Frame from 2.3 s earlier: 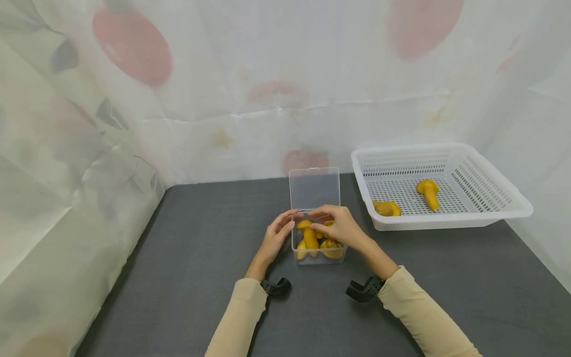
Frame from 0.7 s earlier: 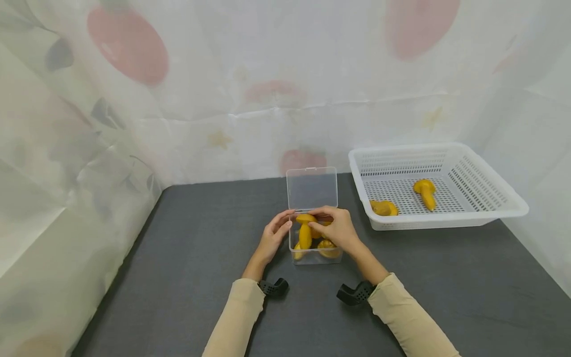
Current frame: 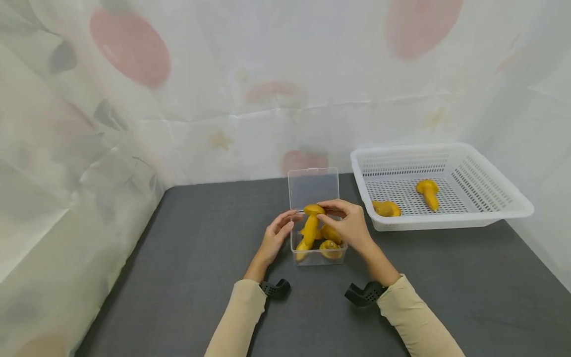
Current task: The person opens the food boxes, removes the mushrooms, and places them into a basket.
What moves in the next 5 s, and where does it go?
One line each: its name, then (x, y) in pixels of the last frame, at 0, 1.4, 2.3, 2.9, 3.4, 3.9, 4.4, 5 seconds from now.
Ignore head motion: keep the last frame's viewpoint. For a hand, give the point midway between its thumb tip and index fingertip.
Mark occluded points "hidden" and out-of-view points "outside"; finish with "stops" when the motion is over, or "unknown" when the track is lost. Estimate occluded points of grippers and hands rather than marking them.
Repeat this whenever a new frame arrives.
yellow mushroom: (311, 224) (366, 200) (392, 192) (389, 201) stops
right hand: (312, 212) (375, 188) (403, 181) (401, 182) (394, 185) (377, 195) (357, 212) (341, 229)

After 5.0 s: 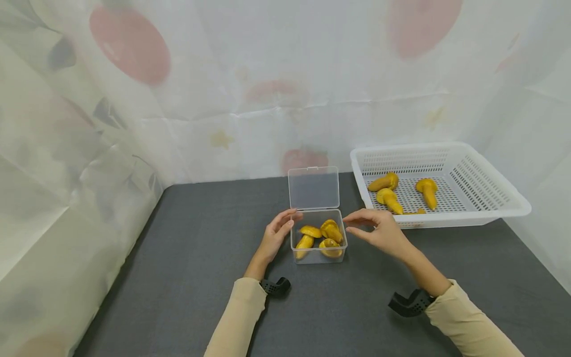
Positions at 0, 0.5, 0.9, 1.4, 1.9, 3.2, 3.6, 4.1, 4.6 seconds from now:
yellow mushroom: (330, 247) (330, 247) (330, 247) (329, 246) (322, 243) (310, 235) (310, 235) (311, 231) (316, 224)
right hand: (341, 227) (327, 242) (323, 244) (321, 242) (319, 236) (310, 234) (309, 233) (311, 227) (319, 220)

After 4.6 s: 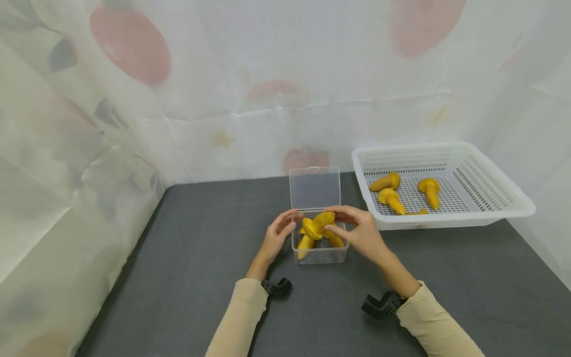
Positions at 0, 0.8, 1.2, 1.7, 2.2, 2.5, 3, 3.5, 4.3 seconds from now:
yellow mushroom: (318, 224) (341, 206) (363, 194) (380, 186) (390, 185) (386, 194) (389, 211) stops
right hand: (321, 220) (347, 205) (371, 193) (387, 186) (396, 183) (397, 184) (391, 187) (376, 194) (347, 215)

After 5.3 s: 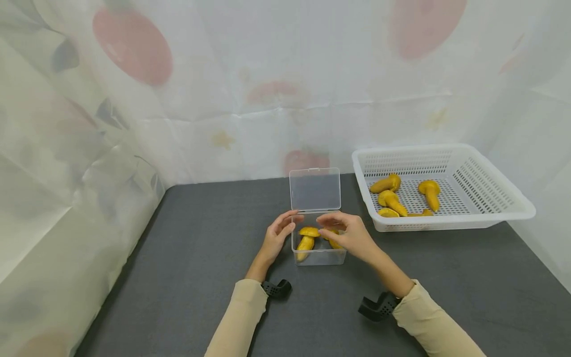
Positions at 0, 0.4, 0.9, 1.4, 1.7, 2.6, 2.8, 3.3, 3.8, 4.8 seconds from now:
yellow mushroom: (307, 242) (307, 242) (307, 242) (307, 244) (308, 246) (307, 239) (307, 238) (310, 233) (314, 226) (332, 217)
right hand: (313, 229) (303, 234) (298, 231) (301, 233) (303, 236) (301, 231) (300, 229) (306, 224) (313, 219) (333, 209)

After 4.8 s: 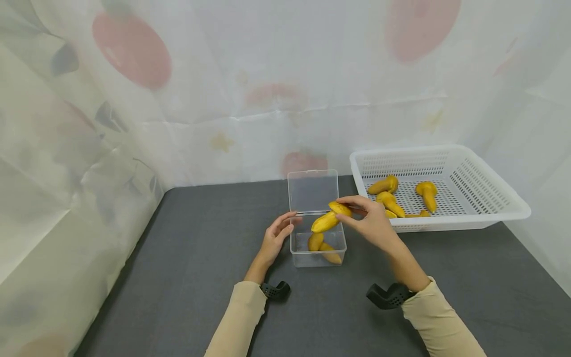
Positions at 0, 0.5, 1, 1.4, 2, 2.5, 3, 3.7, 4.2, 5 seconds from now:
yellow mushroom: (330, 218) (344, 210) (364, 201) (376, 197) (398, 193) (404, 201) stops
right hand: (331, 210) (348, 202) (368, 193) (381, 190) (404, 186) (413, 185) (401, 191) (374, 202) (351, 209) (317, 224)

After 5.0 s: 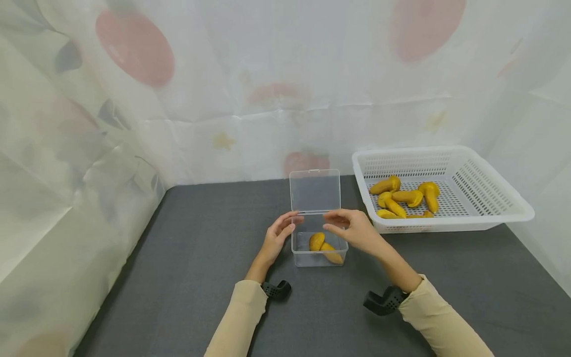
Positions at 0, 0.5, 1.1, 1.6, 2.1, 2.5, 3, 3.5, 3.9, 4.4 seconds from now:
yellow mushroom: (326, 248) (326, 248) (326, 248) (322, 250) (319, 251) (315, 248) (312, 237) (311, 234) (314, 230) (321, 221)
right hand: (319, 223) (304, 226) (302, 232) (305, 242) (304, 247) (300, 242) (300, 230) (302, 226) (307, 220) (318, 211)

